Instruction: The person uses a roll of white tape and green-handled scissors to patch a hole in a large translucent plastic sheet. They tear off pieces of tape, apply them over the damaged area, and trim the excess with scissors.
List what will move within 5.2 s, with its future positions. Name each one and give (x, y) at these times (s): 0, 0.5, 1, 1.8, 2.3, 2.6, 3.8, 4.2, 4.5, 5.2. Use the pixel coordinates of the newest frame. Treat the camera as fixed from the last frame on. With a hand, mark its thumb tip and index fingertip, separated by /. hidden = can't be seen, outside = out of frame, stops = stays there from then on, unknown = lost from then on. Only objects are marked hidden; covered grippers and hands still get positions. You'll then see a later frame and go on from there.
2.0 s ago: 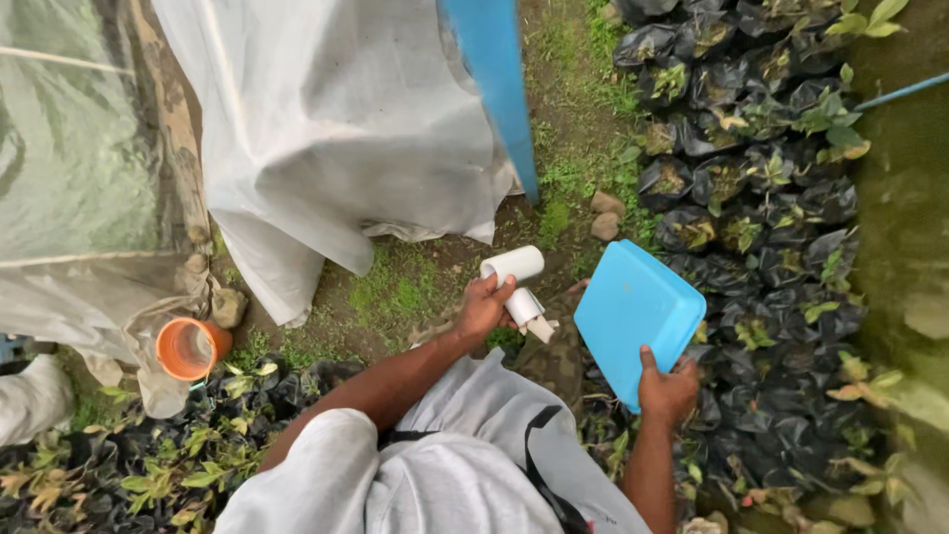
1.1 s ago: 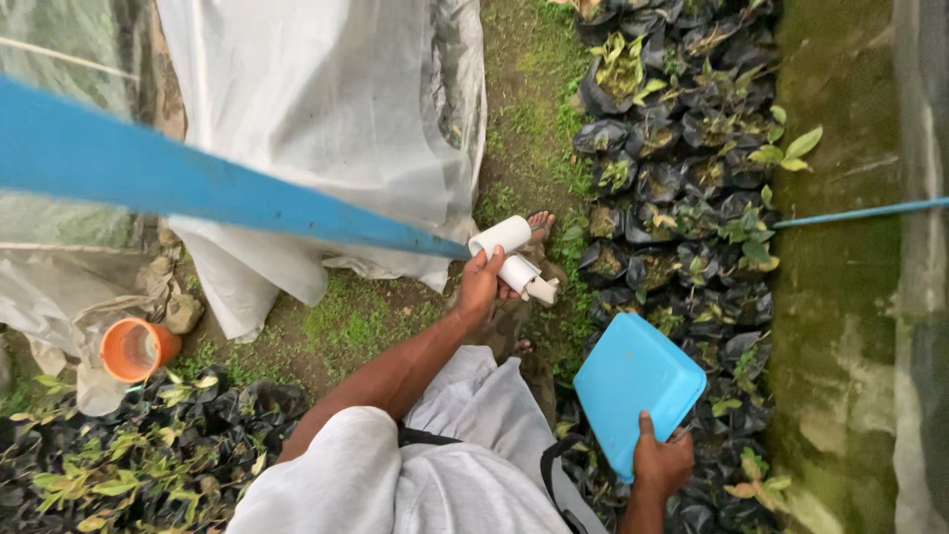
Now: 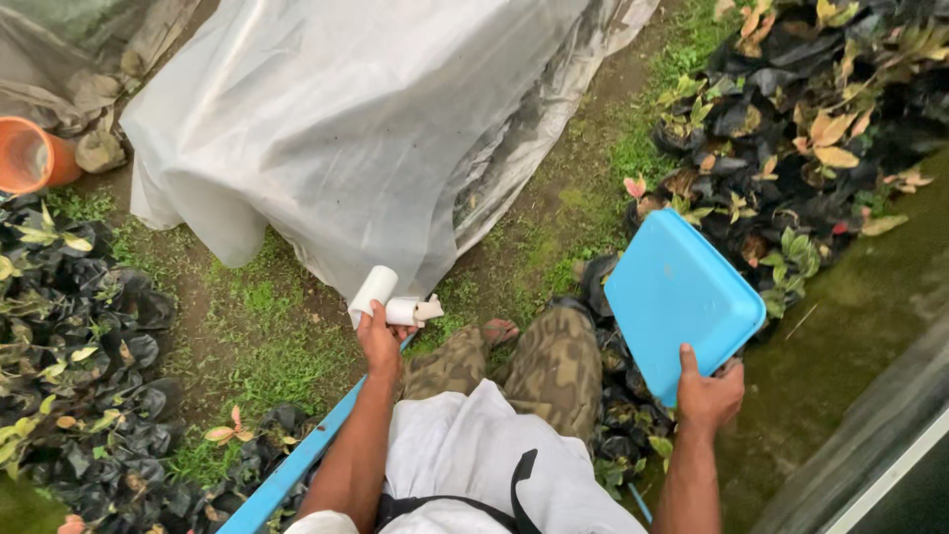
blue plastic tray: (682, 303) (687, 257) (739, 96) (722, 14) (660, 37) (643, 48) outside outside outside outside
short white tape roll with protruding core: (405, 311) (479, 216) (524, 129) (568, 49) (600, 67) (597, 70) hidden hidden (617, 88) (601, 81)
long white tape roll: (374, 294) (441, 210) (485, 131) (527, 58) (572, 70) (576, 70) (637, 74) (636, 83) stops
left hand: (374, 300)/(390, 296) (445, 215)/(458, 216) (486, 131)/(498, 130) (538, 55)/(545, 60) (579, 66)/(586, 74) (581, 64)/(582, 75) (632, 84)/(631, 83) (636, 92)/(631, 86) (638, 74)/(629, 76) (597, 73)/(595, 79)
right hand: (685, 347)/(712, 356) (705, 269)/(730, 274) (761, 113)/(785, 118) (748, 16)/(770, 11) (691, 20)/(704, 20) (665, 21)/(676, 26) outside outside outside outside

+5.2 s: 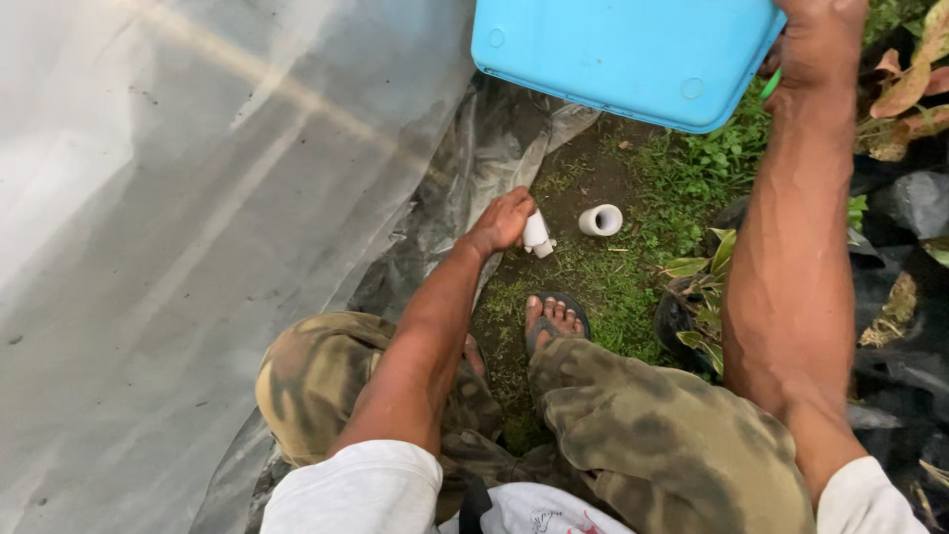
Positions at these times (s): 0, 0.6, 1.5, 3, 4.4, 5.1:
blue plastic tray: (623, 44) (613, 39) (609, 73) (620, 244) (191, 15) outside
short white tape roll with protruding core: (535, 231) (526, 249) (522, 237) stops
green-handled scissors: (773, 83) (760, 86) (725, 144) (790, 181) (473, 160) (472, 171)
large translucent plastic sheet: (208, 223) (208, 223) (97, 209) outside (67, 171) (190, 218)
left hand: (529, 204)/(528, 211) (523, 225)/(517, 223) (447, 199)/(440, 188) (346, 220)/(326, 206) (382, 259)/(384, 247) (353, 261)/(362, 240)
right hand: outside/(777, 2) (749, 6)/(744, 23) (737, 64)/(701, 74) (761, 114)/(754, 124) (460, 101)/(444, 109) (452, 128)/(455, 138)

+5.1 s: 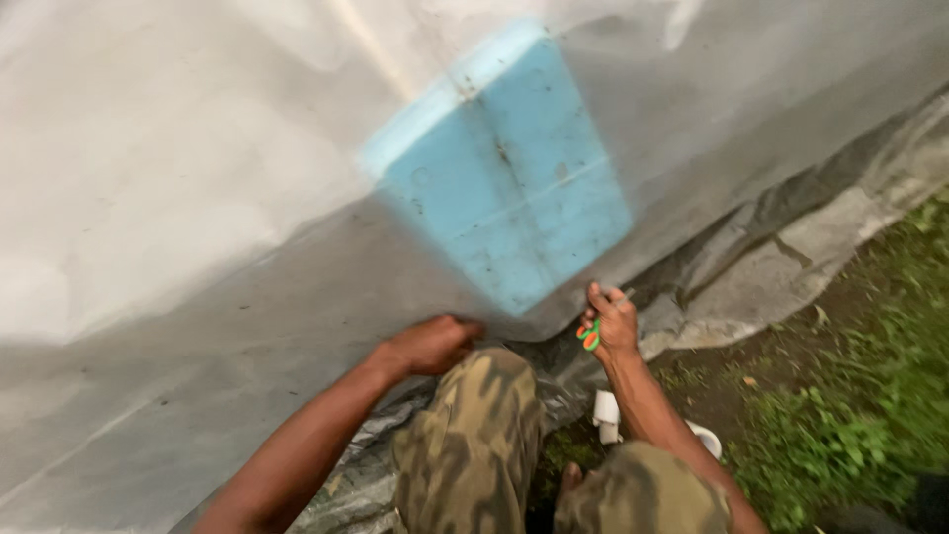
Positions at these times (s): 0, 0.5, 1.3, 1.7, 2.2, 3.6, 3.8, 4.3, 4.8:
short white tape roll with protruding core: (607, 408) (607, 408) (607, 408) (607, 408) (614, 395) (569, 248) (541, 225) (528, 217) (528, 209)
left hand: (462, 353)/(477, 339) (470, 314)/(477, 277) (555, 263)/(540, 230) (570, 347)/(580, 296) (578, 333)/(576, 288) (562, 275)/(528, 237) (538, 248)/(514, 224) (524, 240)/(514, 227) (527, 236)/(520, 219)
right hand: (594, 287)/(593, 296) (584, 288)/(585, 293) (641, 425)/(643, 405) (591, 418)/(626, 386) (601, 395)/(638, 374) (571, 309)/(625, 269) (636, 417)/(648, 321) (702, 350)/(671, 330) (540, 214)/(533, 189)

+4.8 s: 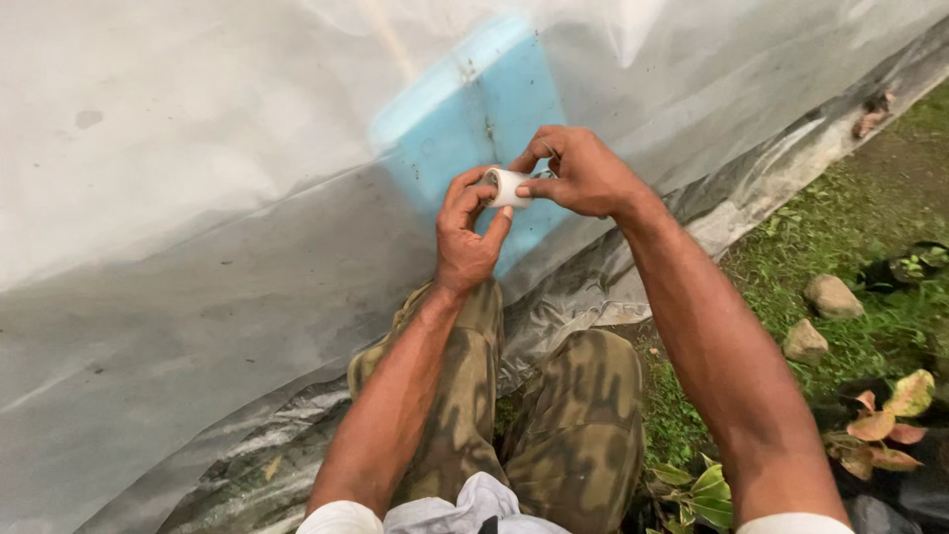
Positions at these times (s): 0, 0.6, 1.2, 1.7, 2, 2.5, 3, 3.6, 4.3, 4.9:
short white tape roll with protruding core: (509, 187) (511, 190) (508, 178) (502, 178) (507, 166) (509, 161) stops
left hand: (508, 209)/(504, 194) (516, 212)/(503, 187) (520, 192)/(507, 182) (514, 172)/(493, 188) (518, 172)/(502, 178) (516, 173)/(503, 167) (515, 167)/(503, 164) (514, 172)/(500, 170) stops
right hand: (520, 191)/(515, 170) (522, 169)/(525, 170) (514, 154)/(519, 142) (508, 126)/(513, 121) (504, 128)/(510, 109) (488, 133)/(505, 107) (480, 132)/(501, 108) (491, 112)/(505, 90) (485, 110)/(509, 90) (476, 116)/(505, 93)

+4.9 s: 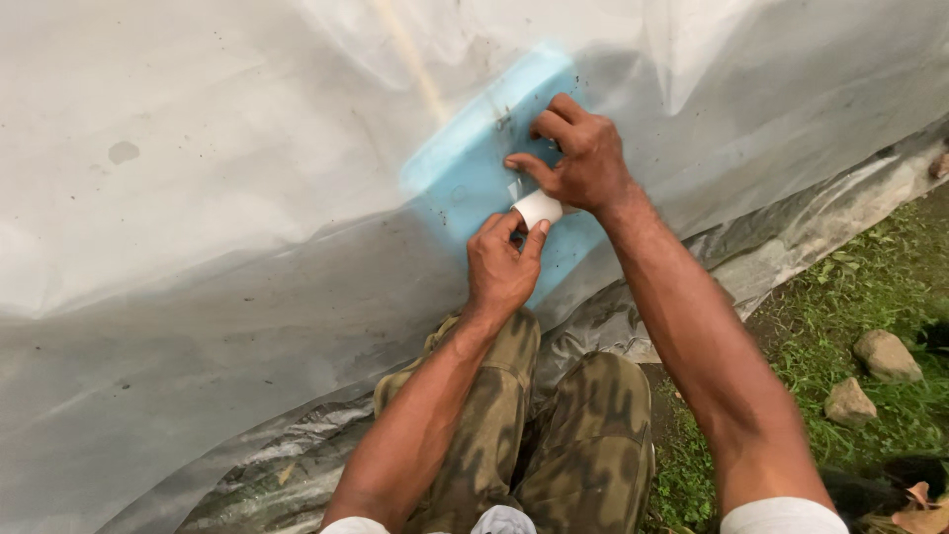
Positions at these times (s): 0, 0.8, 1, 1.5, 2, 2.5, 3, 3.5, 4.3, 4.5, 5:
green-handled scissors: hidden hidden hidden hidden hidden hidden (633, 274) (588, 432) (640, 348) (637, 234) (603, 186)
right hand: (508, 161)/(541, 140) (521, 164)/(545, 142) (527, 175)/(544, 150) (514, 184)/(544, 154) (510, 192)/(537, 141) (519, 183)/(537, 142) (613, 226)/(599, 231) (576, 433)/(599, 406) (649, 362)/(624, 340) (662, 252)/(637, 237) (635, 197)/(605, 186)

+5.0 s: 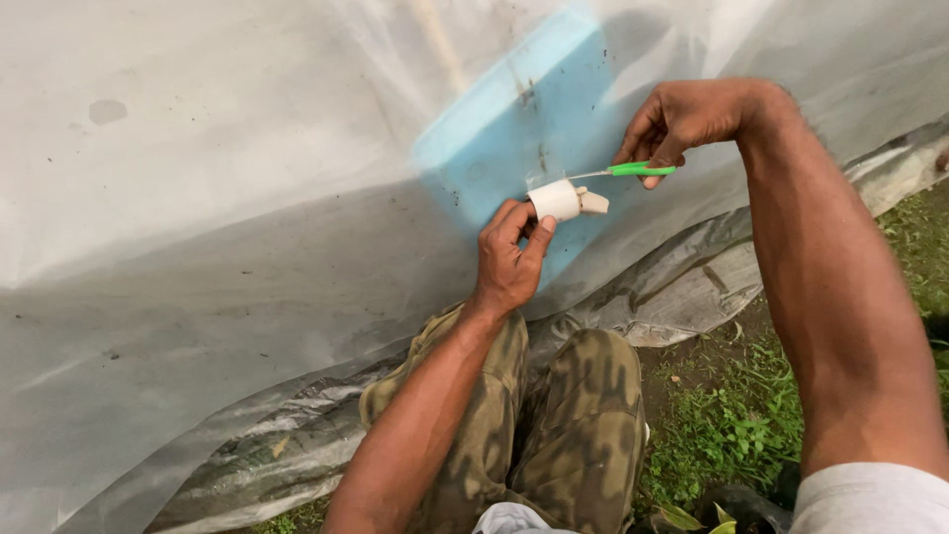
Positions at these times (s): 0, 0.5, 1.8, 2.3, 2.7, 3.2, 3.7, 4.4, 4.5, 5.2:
blue plastic tray: (526, 148) (526, 148) (526, 148) (526, 148) (526, 148) (526, 148) (526, 148) (526, 148) (526, 148) (538, 182)
short white tape roll with protruding core: (555, 202) (554, 202) (543, 291) (528, 289) (524, 290) (521, 291) (520, 292) (484, 286) (479, 288) (468, 310)
green-handled scissors: (620, 171) (609, 171) (596, 171) (590, 177) (567, 181) (585, 138) (575, 180) (588, 341) (573, 338) (544, 318)
left hand: (551, 220)/(547, 215) (550, 218)/(548, 215) (543, 286)/(543, 276) (525, 278)/(527, 271) (526, 283)/(528, 273) (518, 283)/(524, 273) (514, 282)/(513, 278) (469, 280)/(468, 283) (464, 283)/(462, 286) (453, 307)/(457, 305)
right hand: (653, 184)/(622, 171) (646, 179)/(615, 173) (536, 169)/(585, 206) (554, 158)/(579, 186) (515, 177)/(559, 196) (534, 128)/(575, 154) (525, 184)/(567, 204) (589, 317)/(584, 309) (573, 315)/(570, 304) (550, 274)/(543, 271)

